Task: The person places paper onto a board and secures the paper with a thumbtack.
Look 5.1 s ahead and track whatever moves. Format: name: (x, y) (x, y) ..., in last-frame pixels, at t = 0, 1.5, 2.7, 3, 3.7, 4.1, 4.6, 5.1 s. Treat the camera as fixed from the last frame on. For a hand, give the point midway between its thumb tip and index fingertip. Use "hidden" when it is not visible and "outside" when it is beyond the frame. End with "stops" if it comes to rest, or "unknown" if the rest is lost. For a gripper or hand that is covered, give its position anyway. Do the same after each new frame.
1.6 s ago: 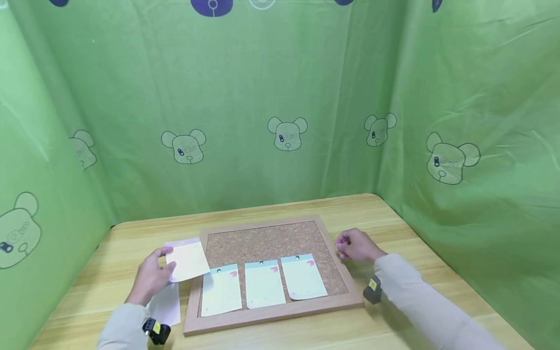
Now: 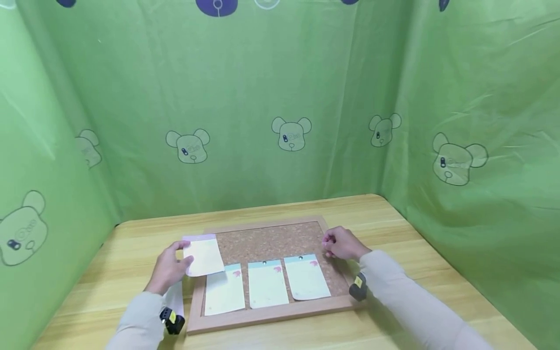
note paper with purple header: (203, 255) (211, 251) (221, 247) (222, 248) stops
small metal thumbtack: (323, 242) (311, 244) (290, 246) (289, 245) (286, 246) (280, 246) (272, 246) (266, 244)
left hand: (206, 249) (211, 245) (223, 241) (224, 242) (224, 243) (225, 243) (231, 245) (233, 246)
right hand: (337, 245) (325, 246) (304, 248) (302, 248) (298, 249) (292, 249) (284, 248) (279, 246)

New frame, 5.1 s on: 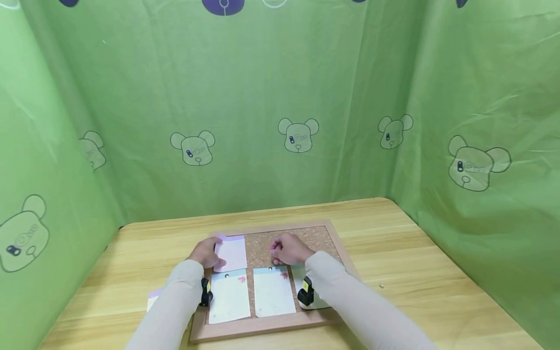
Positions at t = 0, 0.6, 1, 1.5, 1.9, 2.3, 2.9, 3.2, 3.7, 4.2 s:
small metal thumbtack: (271, 249) (263, 248) (257, 247) (251, 246) (245, 244) (242, 243) (237, 242) (236, 241) (232, 238) hidden
right hand: (285, 252) (276, 251) (270, 251) (265, 250) (261, 248) (256, 246) (252, 244) (250, 243) (247, 241) (246, 240)

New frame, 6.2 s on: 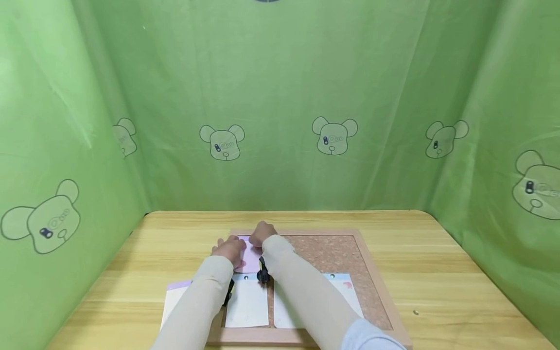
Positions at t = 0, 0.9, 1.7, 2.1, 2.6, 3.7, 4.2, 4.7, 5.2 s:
right hand: (269, 242) (268, 242) (266, 242) (269, 243) (270, 244) (285, 237) (300, 238) (310, 240) (327, 245)

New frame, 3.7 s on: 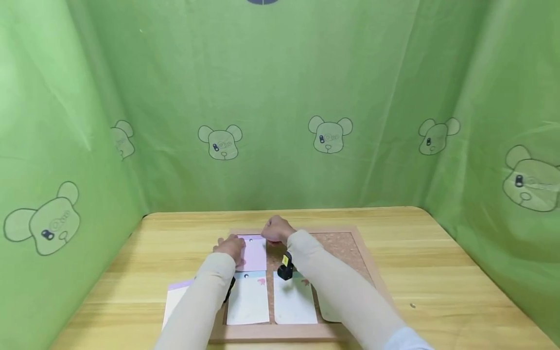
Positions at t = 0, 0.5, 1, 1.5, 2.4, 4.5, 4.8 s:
left hand: (259, 255) (259, 254) (260, 254) (259, 257) (252, 259) (187, 284) (188, 289)
right hand: (284, 234) (298, 235) (308, 237) (325, 242) (362, 251) (414, 281) (422, 296)

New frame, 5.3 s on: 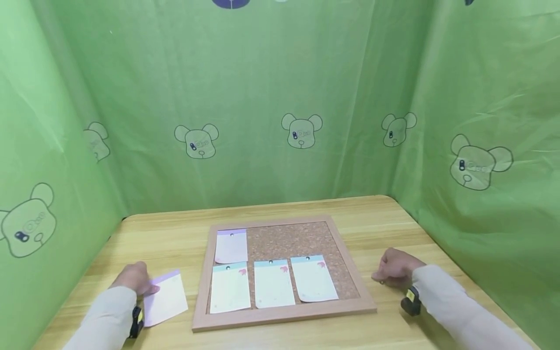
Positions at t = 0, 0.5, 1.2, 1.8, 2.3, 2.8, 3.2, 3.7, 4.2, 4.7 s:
note paper with purple header: (165, 297) (163, 297) (162, 289) (168, 279) (171, 269) (175, 266) (178, 263) (183, 259) (187, 254) (194, 253)
small metal thumbtack: (381, 282) (380, 285) (380, 273) (375, 269) (375, 264) (373, 260) (369, 257) (361, 254) (356, 251) (348, 252)
left hand: (168, 282) (170, 281) (167, 270) (168, 266) (172, 259) (176, 255) (180, 251) (184, 246) (189, 242) (197, 240)
right hand: (391, 277) (394, 282) (396, 275) (391, 269) (390, 266) (387, 264) (383, 261) (375, 256) (369, 255) (364, 254)

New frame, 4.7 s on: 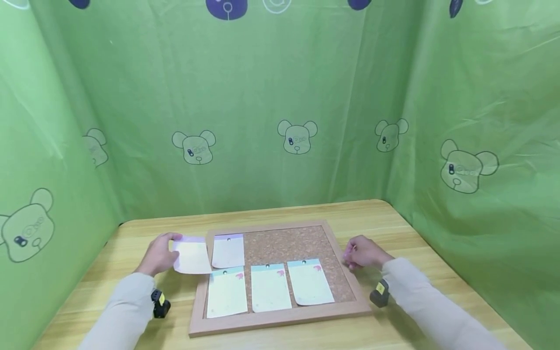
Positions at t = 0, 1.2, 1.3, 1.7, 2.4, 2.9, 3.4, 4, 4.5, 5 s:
note paper with purple header: (192, 256) (214, 250) (217, 249) (227, 248) (236, 247) (248, 246) (256, 247) (260, 242) (264, 243) (267, 246)
small metal thumbtack: (344, 255) (328, 253) (326, 252) (322, 250) (311, 247) (303, 245) (297, 241) (293, 240) stops
left hand: (194, 244) (217, 236) (220, 236) (229, 234) (241, 234) (252, 233) (261, 233) (265, 228) (269, 234) (267, 240)
right hand: (359, 257) (342, 253) (340, 253) (335, 251) (323, 247) (317, 245) (311, 243) (305, 242) stops

